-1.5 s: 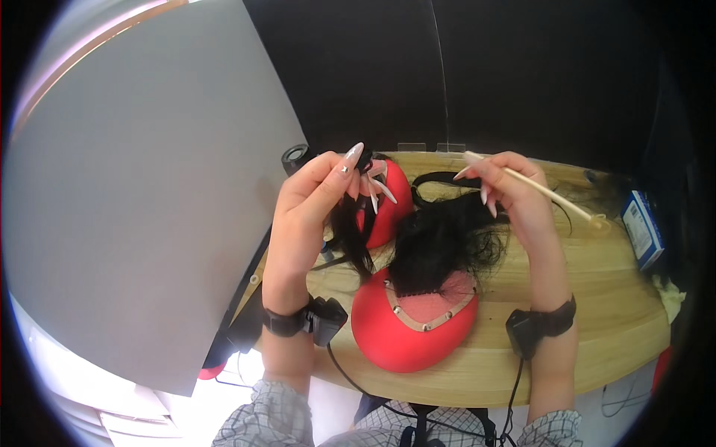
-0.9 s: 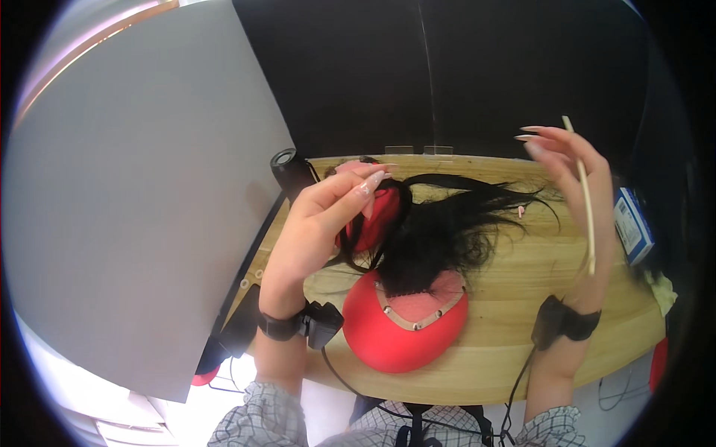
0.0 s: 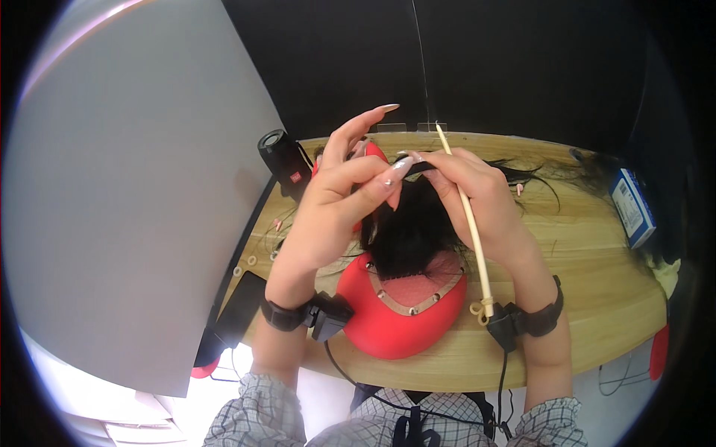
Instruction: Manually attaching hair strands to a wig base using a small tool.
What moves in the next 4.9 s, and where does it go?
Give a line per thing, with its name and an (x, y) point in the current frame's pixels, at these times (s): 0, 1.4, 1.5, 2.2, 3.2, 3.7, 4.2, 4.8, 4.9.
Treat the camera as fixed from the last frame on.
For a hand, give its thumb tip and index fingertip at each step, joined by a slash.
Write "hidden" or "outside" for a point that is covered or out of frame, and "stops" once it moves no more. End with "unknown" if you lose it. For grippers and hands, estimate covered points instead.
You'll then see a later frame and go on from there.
wooden ventilating needle with rubber band: (470, 218) (480, 235) (474, 223) (474, 233) (506, 251) (471, 301) (429, 271) (425, 221) (430, 226)
folded bundle of black hair: (367, 227) (367, 222) (367, 222) (400, 216) (337, 215) (320, 194) (318, 192) (332, 211) (344, 208)
left hand: (391, 176)/(393, 201) (373, 179)/(386, 204) (367, 176)/(380, 205) (403, 188)/(409, 213) (338, 164)/(339, 198) (293, 149)/(303, 185) (300, 153)/(307, 191) (310, 164)/(321, 191) (337, 176)/(341, 205)
right hand: (435, 180)/(424, 163) (424, 197)/(418, 195) (424, 198)/(418, 201) (431, 215)/(417, 173) (450, 251)/(435, 224) (429, 302)/(416, 289) (396, 279)/(379, 255) (390, 218)/(390, 209) (389, 216)/(388, 207)

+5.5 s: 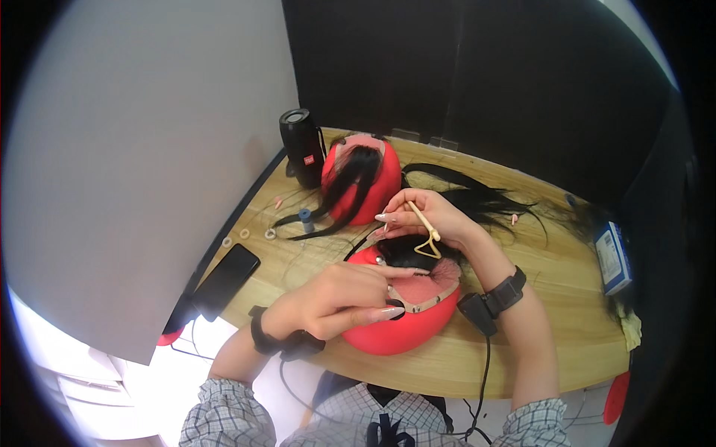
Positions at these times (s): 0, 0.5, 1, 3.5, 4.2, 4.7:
wooden ventilating needle with rubber band: (423, 219) (545, 191) (471, 236) (481, 255) (470, 239) (460, 225)
folded bundle of black hair: (394, 305) (383, 303) (378, 300) (374, 302) (373, 302) (364, 281)
left hand: (387, 311)/(373, 314) (377, 310)/(368, 311) (372, 309)/(360, 311) (367, 310)/(354, 313) (366, 311)/(354, 313) (359, 293)/(342, 299)
right hand: (394, 214)/(390, 210) (527, 170)/(491, 185) (427, 253)/(423, 261) (409, 276)/(418, 278) (413, 266)/(419, 276) (415, 249)/(409, 270)

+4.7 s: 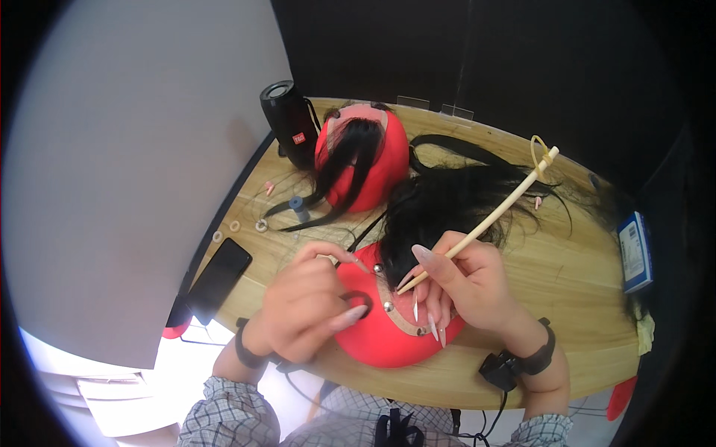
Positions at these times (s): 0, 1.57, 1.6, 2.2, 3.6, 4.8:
wooden ventilating needle with rubber band: (483, 226) (471, 223) (471, 222) (473, 225) (490, 248) (479, 226)
folded bundle of black hair: (360, 297) (395, 347) (395, 347) (399, 351) (405, 372) hidden
left hand: (353, 315)/(334, 319) (388, 359)/(368, 358) (388, 360)/(369, 358) (388, 365)/(369, 363) (397, 383)/(382, 379) unknown
right hand: (425, 257)/(418, 279) (422, 248)/(418, 274) (422, 248)/(418, 274) (421, 257)/(409, 267) (425, 275)/(411, 285) (422, 267)/(412, 277)

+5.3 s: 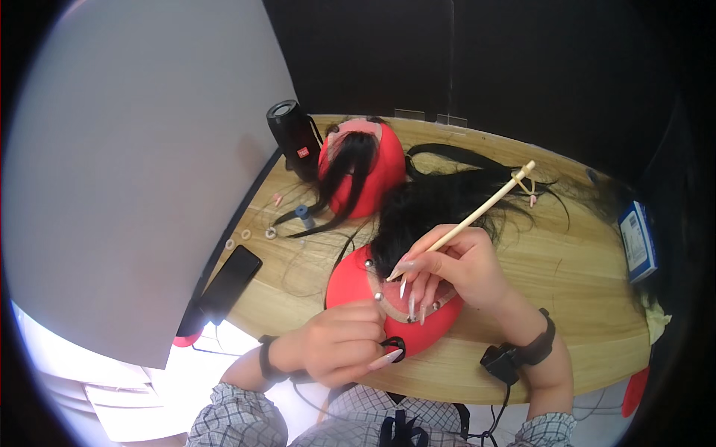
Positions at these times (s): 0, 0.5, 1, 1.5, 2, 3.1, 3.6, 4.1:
wooden ventilating needle with rubber band: (464, 223) (481, 224) (484, 206) (508, 179) (582, 126) (458, 288) (458, 269) (572, 171)
folded bundle of black hair: (394, 343) (364, 334) (275, 317) (276, 311) (324, 319) (306, 285) (299, 287) (288, 275)
left hand: (390, 354)/(374, 355) (362, 343)/(350, 349) (244, 283)/(254, 307) (283, 277)/(274, 309) (380, 293)/(354, 307) (327, 237)/(335, 271) (318, 236)/(321, 268) (297, 227)/(310, 255)
right hand: (414, 255)/(413, 265) (416, 254)/(414, 258) (444, 221)/(436, 228) (484, 177)/(462, 198) (568, 108)/(524, 129) (413, 288)/(405, 258) (386, 265)/(386, 258) (489, 107)/(466, 119)

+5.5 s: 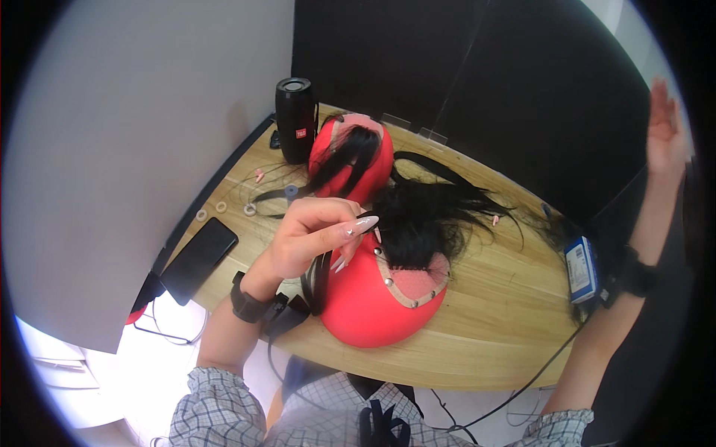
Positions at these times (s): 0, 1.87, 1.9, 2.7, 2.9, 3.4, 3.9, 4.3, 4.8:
wooden ventilating needle with rubber band: hidden (442, 295) (448, 289) (586, 161) (581, 149) (503, 205) (457, 290) (405, 285) (530, 160)
folded bundle of black hair: (320, 270) (317, 277) (318, 277) (331, 296) (330, 292) (332, 267) (326, 252) (319, 250) (332, 295)
left hand: (349, 224)/(339, 251) (353, 233)/(343, 257) (352, 233)/(343, 257) (372, 267)/(359, 286) (369, 261)/(358, 281) (359, 225)/(357, 252) (338, 206)/(339, 238) (321, 199)/(325, 236) (363, 256)/(360, 281)
right hand: (654, 107)/(644, 89) (402, 267)/(399, 263) (405, 262)/(401, 259) (551, 123)/(537, 107) (553, 126)/(546, 116) (497, 193)/(494, 192) (423, 270)/(413, 253) (375, 261)/(369, 253) (471, 120)/(443, 118)

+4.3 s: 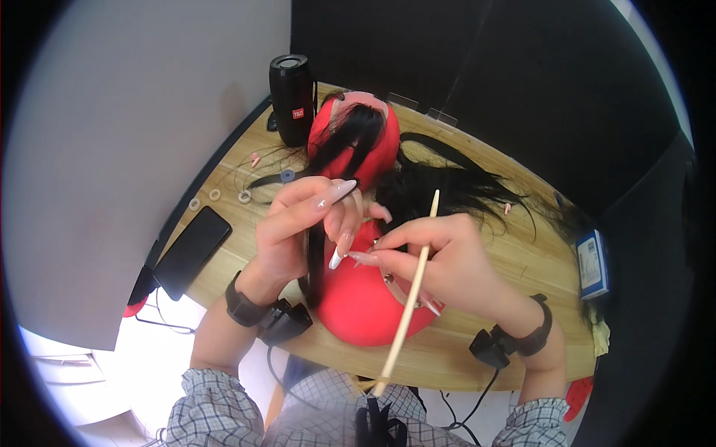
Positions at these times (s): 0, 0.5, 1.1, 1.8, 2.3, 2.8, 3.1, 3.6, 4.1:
wooden ventilating needle with rubber band: (415, 288) (565, 151) (518, 191) (462, 310) (473, 246) (517, 216) (537, 229) (412, 250) (438, 207)
folded bundle of black hair: (315, 248) (331, 298) (335, 274) (330, 259) (326, 257) (331, 253) (332, 247) (329, 251) (337, 182)
left hand: (318, 190)/(324, 232) (368, 255)/(364, 283) (365, 231)/(362, 264) (353, 211)/(352, 246) (348, 208)/(344, 247) (355, 203)/(355, 235) (356, 199)/(355, 230) (333, 203)/(334, 236) (306, 191)/(308, 226)
right hand: (382, 259)/(376, 250) (497, 100)/(464, 96) (512, 175)/(509, 174) (426, 301)/(410, 278) (447, 227)/(447, 206) (509, 198)/(513, 210) (510, 195)/(513, 164) (381, 212)/(365, 176) (409, 167)/(404, 154)

